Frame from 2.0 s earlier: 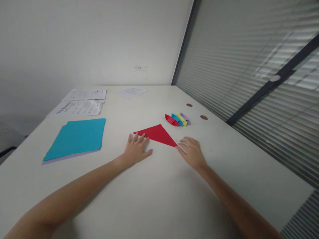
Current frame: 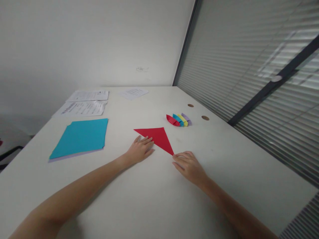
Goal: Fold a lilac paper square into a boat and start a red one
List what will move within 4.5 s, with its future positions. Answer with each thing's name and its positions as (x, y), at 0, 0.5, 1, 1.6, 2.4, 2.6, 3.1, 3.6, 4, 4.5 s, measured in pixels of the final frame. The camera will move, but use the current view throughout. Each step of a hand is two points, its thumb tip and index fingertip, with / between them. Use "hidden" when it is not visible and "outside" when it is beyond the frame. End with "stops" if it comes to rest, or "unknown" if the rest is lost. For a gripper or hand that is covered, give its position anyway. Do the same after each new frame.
left hand: (153, 150)/(154, 143) (152, 149)/(155, 143) (152, 149)/(155, 143) (152, 148)/(155, 142) (152, 144)/(154, 142) (156, 149)/(157, 148) (161, 168)/(165, 151) (161, 167)/(164, 149) (160, 167)/(164, 149) (161, 162)/(161, 145)
right hand: (173, 161)/(171, 158) (167, 150)/(165, 150) (166, 149)/(165, 149) (167, 149)/(165, 150) (166, 154)/(162, 134) (165, 143)/(162, 143) (165, 135)/(163, 138) (166, 135)/(165, 138) (163, 135)/(166, 137) (159, 136)/(166, 138)

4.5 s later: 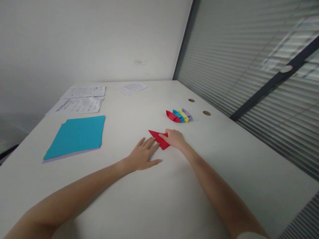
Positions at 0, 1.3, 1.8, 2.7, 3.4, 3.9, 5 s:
red paper folded into a triangle: (161, 140) (162, 140) (162, 140) (159, 124) (158, 128) stops
left hand: (161, 162)/(160, 144) (160, 160)/(159, 144) (160, 160)/(160, 144) (149, 127)/(142, 124) (147, 126)/(148, 126) stops
right hand: (158, 134)/(166, 135) (158, 137)/(164, 134) (160, 134)/(162, 134) (163, 116)/(164, 119) (166, 115)/(167, 118) (171, 113)/(169, 116) (173, 112)/(172, 115)

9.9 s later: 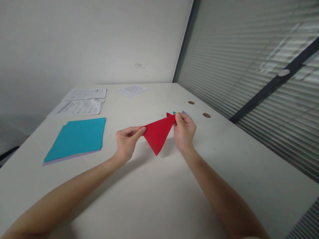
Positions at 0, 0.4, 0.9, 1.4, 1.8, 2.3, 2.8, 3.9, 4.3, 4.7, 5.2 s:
red paper folded into a triangle: (158, 133) (157, 134) (157, 134) (158, 133) (155, 132) (153, 139) (152, 134) stops
left hand: (145, 128)/(144, 128) (144, 128)/(143, 129) (145, 128)/(144, 128) (156, 122)/(155, 122) (152, 122)/(151, 123) (155, 130)/(156, 131) (149, 122)/(147, 121) (152, 123)/(151, 122) stops
right hand: (177, 114)/(175, 116) (174, 115)/(172, 117) (175, 115)/(174, 118) (176, 114)/(176, 118) (174, 114)/(174, 117) (160, 130)/(161, 131) (166, 125)/(166, 128) stops

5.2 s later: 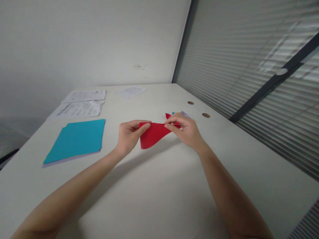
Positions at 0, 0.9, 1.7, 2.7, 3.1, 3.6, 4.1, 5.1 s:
red paper folded into a triangle: (153, 133) (153, 134) (151, 134) (151, 131) (151, 130) (151, 134) (154, 140) (159, 145)
left hand: (151, 123)/(150, 123) (150, 123)/(149, 124) (150, 123)/(148, 124) (146, 119)/(145, 121) (145, 119)/(145, 119) (149, 122)/(149, 123) (155, 128)/(155, 126) (160, 133)/(162, 136)
right hand: (166, 124)/(166, 127) (167, 123)/(166, 128) (165, 122)/(164, 129) (171, 120)/(172, 124) (171, 119)/(173, 123) (172, 119)/(171, 119) (160, 127)/(162, 131) (159, 126)/(161, 132)

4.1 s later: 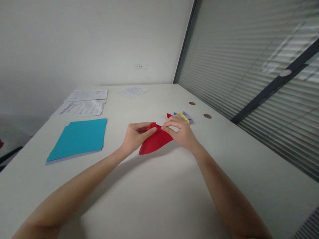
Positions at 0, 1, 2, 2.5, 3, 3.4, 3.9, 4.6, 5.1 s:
red paper folded into a triangle: (155, 139) (160, 145) (172, 133) (170, 130) (174, 127) (171, 128) (170, 129) (174, 127) (169, 130)
left hand: (156, 128)/(156, 126) (161, 133)/(163, 136) (160, 134)/(158, 127) (155, 131)/(156, 134) (152, 129)/(154, 134) (156, 129)/(155, 128) (153, 122)/(154, 124) (143, 117)/(144, 120) (156, 128)/(153, 125)
right hand: (161, 127)/(163, 132) (160, 127)/(162, 132) (175, 116)/(174, 120) (175, 116)/(174, 120) (180, 113)/(180, 116) (179, 112)/(179, 115) (178, 113)/(178, 116) (182, 112)/(182, 114) (176, 114)/(177, 116)

